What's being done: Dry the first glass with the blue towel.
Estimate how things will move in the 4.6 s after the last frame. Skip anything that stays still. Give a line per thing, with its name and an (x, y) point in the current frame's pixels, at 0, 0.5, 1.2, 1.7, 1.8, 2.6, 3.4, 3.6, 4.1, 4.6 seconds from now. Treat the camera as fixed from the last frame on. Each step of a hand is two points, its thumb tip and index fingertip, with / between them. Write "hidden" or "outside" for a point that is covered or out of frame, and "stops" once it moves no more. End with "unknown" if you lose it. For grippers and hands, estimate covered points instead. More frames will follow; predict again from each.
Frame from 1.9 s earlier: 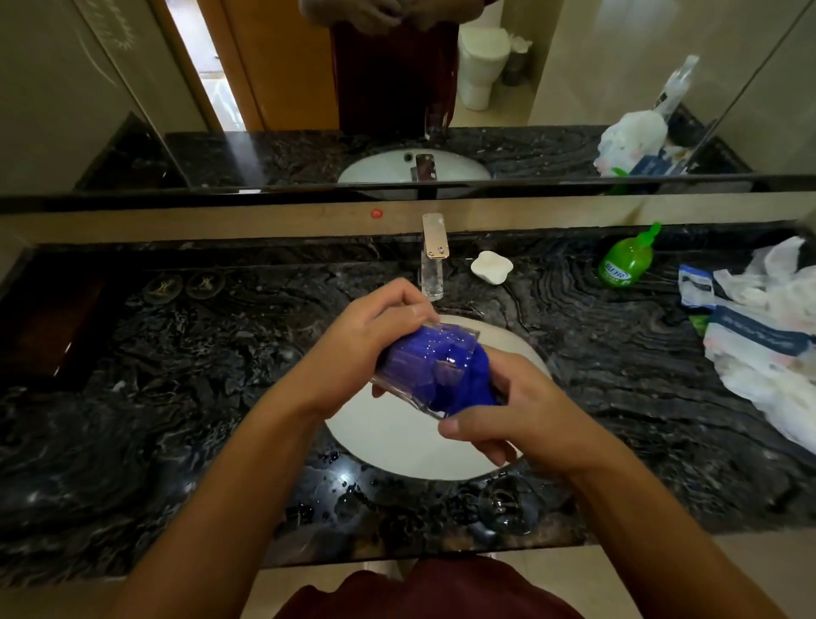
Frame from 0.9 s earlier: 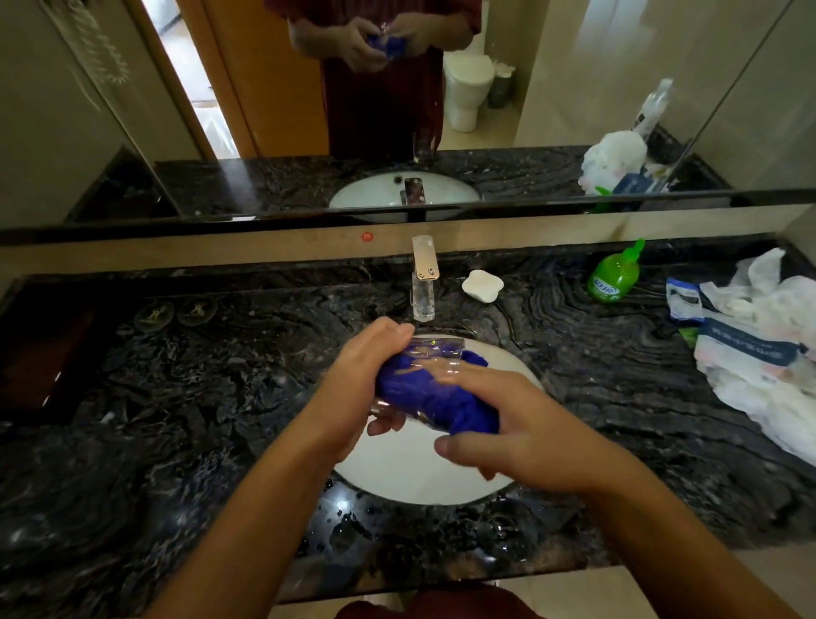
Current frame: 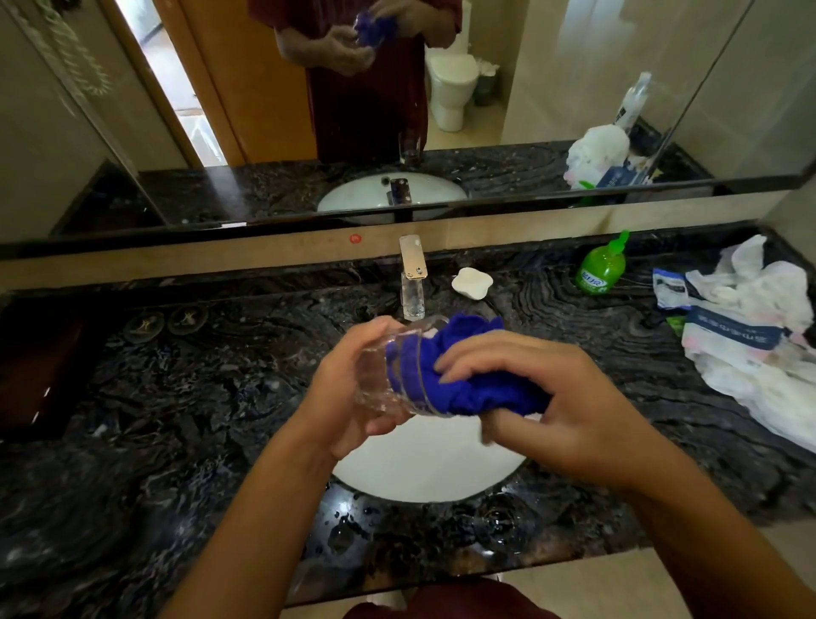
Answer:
faceted clear glass tumbler: (402, 369) (430, 373) (426, 375) (439, 354) (434, 355) (416, 359) (407, 339) (399, 340) (400, 338) (419, 368)
blue towel: (474, 370) (448, 374) (436, 378) (460, 362) (454, 362) (443, 352) (455, 339) (440, 348) (474, 314) (473, 353)
left hand: (398, 323)/(420, 355) (426, 325)/(429, 336) (426, 311)/(431, 358) (439, 327)/(439, 305) (434, 317)/(437, 312) (418, 301)/(433, 347) (389, 290)/(412, 324) (376, 286)/(393, 313) (361, 299)/(415, 323) (388, 320)/(426, 350)
right hand: (491, 416)/(446, 377) (451, 365)/(434, 367) (449, 397)/(420, 376) (462, 352)/(450, 358) (458, 357)/(440, 367) (442, 384)/(409, 335) (457, 378)/(429, 332) (437, 382)/(415, 338) (477, 332)/(470, 299) (473, 341)/(469, 372)

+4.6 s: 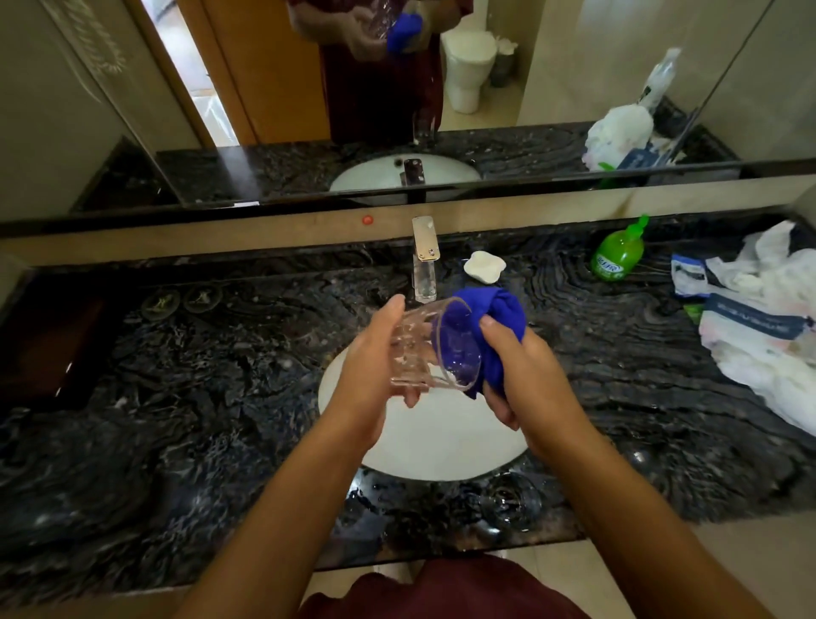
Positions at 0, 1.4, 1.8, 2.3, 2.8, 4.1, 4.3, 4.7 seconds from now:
faceted clear glass tumbler: (431, 345) (402, 313) (423, 326) (380, 309) (391, 337) (300, 483) (305, 489) (313, 498)
blue towel: (486, 332) (460, 313) (488, 307) (491, 331) (429, 321) (421, 413) (430, 418) (443, 416)
left hand: (401, 297)/(438, 328) (408, 294)/(443, 302) (422, 302)/(447, 302) (402, 313)/(386, 286) (426, 369)/(408, 300) (326, 503)/(289, 456) (332, 507)/(291, 462) (337, 519)/(294, 472)
right hand: (485, 319)/(481, 350) (457, 343)/(453, 304) (486, 313)/(465, 310) (506, 318)/(493, 328) (434, 328)/(409, 304) (437, 405)/(438, 425) (446, 410)/(447, 432) (456, 409)/(458, 429)

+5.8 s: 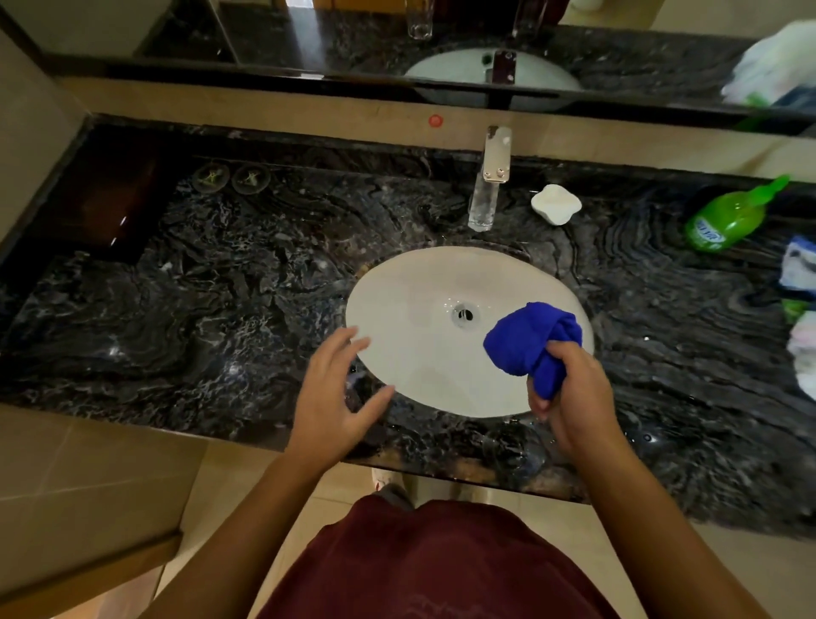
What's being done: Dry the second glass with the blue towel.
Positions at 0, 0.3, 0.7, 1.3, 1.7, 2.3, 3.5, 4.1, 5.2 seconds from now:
smooth clear glass tumbler: (520, 452) (520, 452) (506, 452) (511, 399) (513, 293) (557, 284) (565, 285) (586, 342) (527, 291)
blue towel: (533, 342) (597, 360) (628, 394) (625, 384) (637, 306) (676, 225) (652, 290) (675, 305) (587, 279)
left hand: (392, 386)/(368, 339) (518, 481)/(510, 392) (526, 488)/(535, 421) (549, 417)/(525, 341) (534, 227)/(531, 247) (595, 204)/(594, 217) (640, 207)/(613, 242) (671, 264)/(646, 310) (541, 214)/(601, 246)
right hand: (546, 347)/(544, 365) (610, 364)/(608, 379) (640, 400)/(638, 415) (642, 381)/(637, 400) (609, 340)/(613, 280) (679, 232)/(697, 182) (700, 261)/(671, 211) (692, 275)/(658, 233) (574, 283)/(567, 233)

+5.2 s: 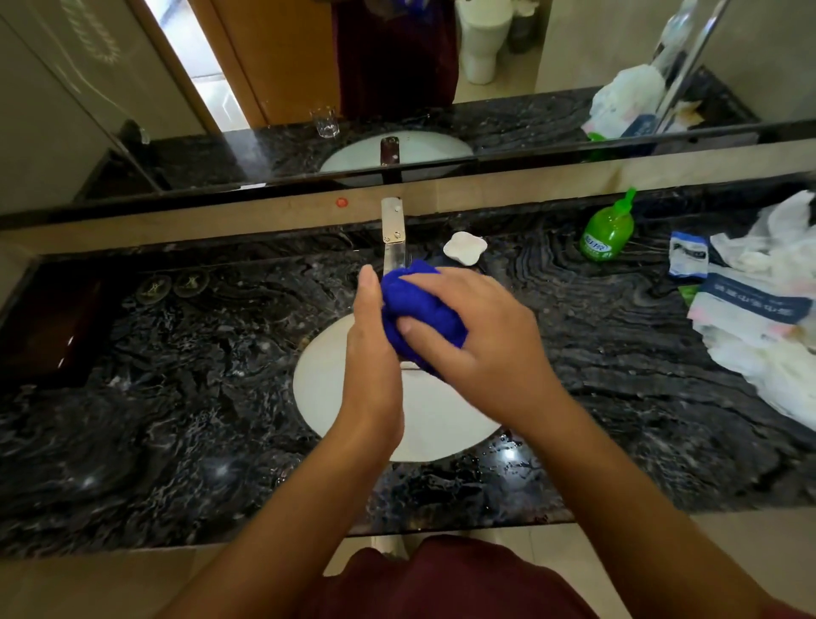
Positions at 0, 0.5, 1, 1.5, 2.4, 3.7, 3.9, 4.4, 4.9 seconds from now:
smooth clear glass tumbler: (411, 332) (458, 337) (447, 314) (469, 347) (484, 368) (432, 368) (425, 364) (425, 370) (427, 335)
blue towel: (423, 314) (479, 298) (479, 305) (497, 316) (511, 345) (462, 358) (432, 361) (426, 370) (455, 341)
left hand: (369, 272)/(434, 285) (415, 286)/(449, 311) (394, 285)/(434, 296) (423, 301)/(449, 322) (441, 324)/(460, 347) (417, 332)/(440, 360) (405, 327)/(428, 357) (412, 317)/(417, 347) (397, 295)/(417, 308)
right hand: (407, 320)/(403, 281) (485, 269)/(434, 272) (464, 312)/(485, 255) (507, 275)/(464, 281) (524, 297)/(508, 302) (452, 364)/(473, 335) (444, 353)/(434, 340) (438, 359)/(421, 351) (467, 351)/(440, 329)

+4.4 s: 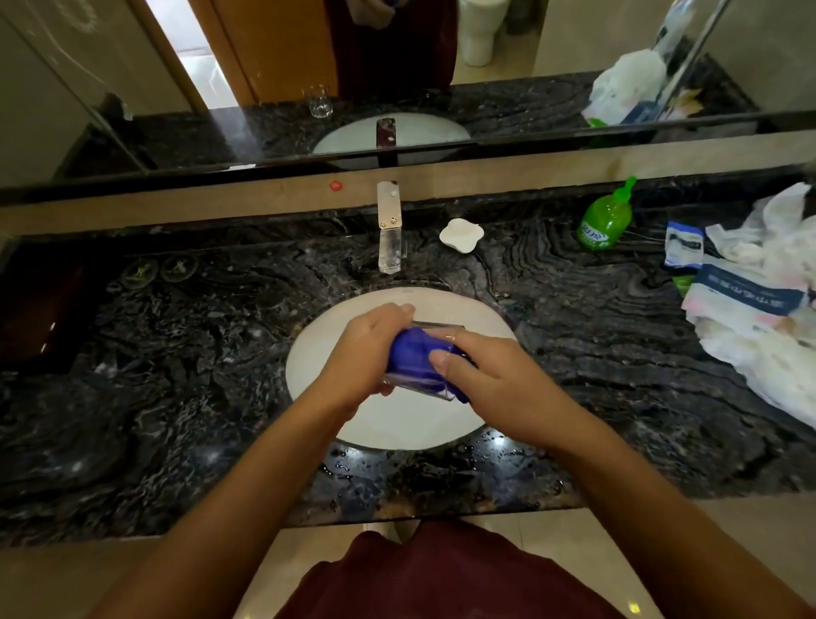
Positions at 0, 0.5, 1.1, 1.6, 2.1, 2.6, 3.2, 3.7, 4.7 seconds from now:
smooth clear glass tumbler: (423, 360) (426, 325) (411, 366) (420, 344) (425, 336) (410, 301) (405, 305) (394, 286) (417, 316)
blue towel: (425, 360) (455, 331) (422, 363) (444, 329) (434, 329) (442, 297) (410, 298) (433, 275) (431, 315)
left hand: (411, 306)/(415, 337) (396, 284)/(416, 297) (412, 320)/(428, 362) (409, 306)/(432, 329) (395, 288)/(407, 324) (377, 253)/(394, 277) (386, 249)/(404, 291) (363, 243)/(381, 263) (385, 255)/(403, 276)
right hand: (437, 349)/(419, 341) (468, 342)/(440, 318) (463, 363)/(429, 368) (464, 345)/(446, 311) (435, 326)/(466, 310) (452, 314)/(451, 273) (413, 312)/(407, 267) (449, 290)/(436, 259) (430, 302)/(465, 351)

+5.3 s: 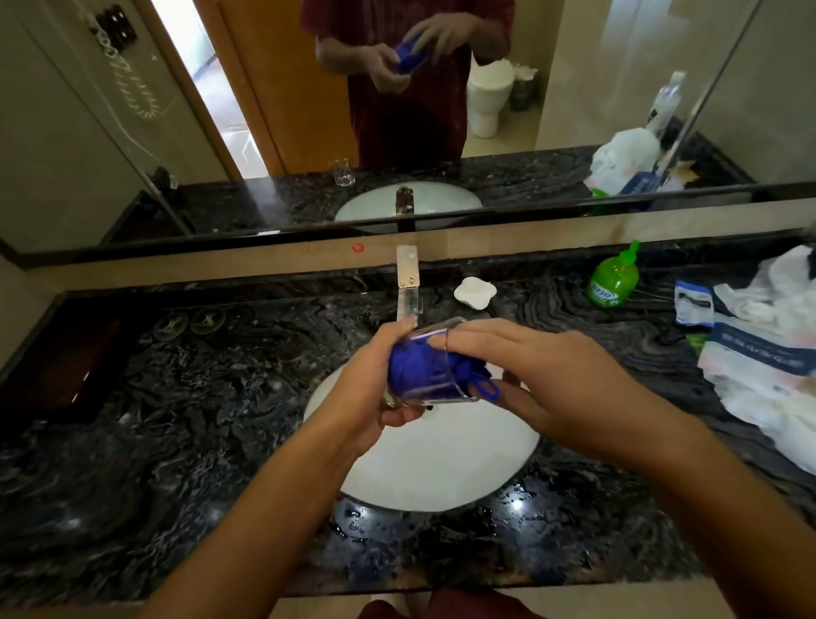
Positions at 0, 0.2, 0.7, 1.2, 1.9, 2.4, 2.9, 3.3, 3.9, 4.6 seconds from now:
smooth clear glass tumbler: (431, 365) (426, 366) (429, 345) (417, 361) (404, 375) (413, 377) (444, 401) (342, 454) (135, 517) (187, 539)
blue towel: (435, 369) (435, 361) (460, 342) (448, 358) (467, 360) (479, 439) (502, 431) (404, 455) (287, 478) (354, 510)
left hand: (414, 318)/(437, 351) (404, 311)/(421, 340) (375, 325)/(393, 315) (387, 315)/(414, 338) (374, 341)/(404, 360) (381, 351)/(425, 368) (439, 415)/(419, 361) (374, 483)/(328, 418) (157, 540)/(131, 483) (212, 553)/(177, 517)
right hand: (471, 388)/(436, 337) (441, 378)/(444, 348) (513, 323)/(460, 325) (453, 388)/(457, 336) (472, 358)/(490, 362) (416, 418)/(427, 346) (444, 439)/(444, 373) (357, 493)/(340, 417) (251, 465)/(246, 439) (334, 473)/(330, 465)

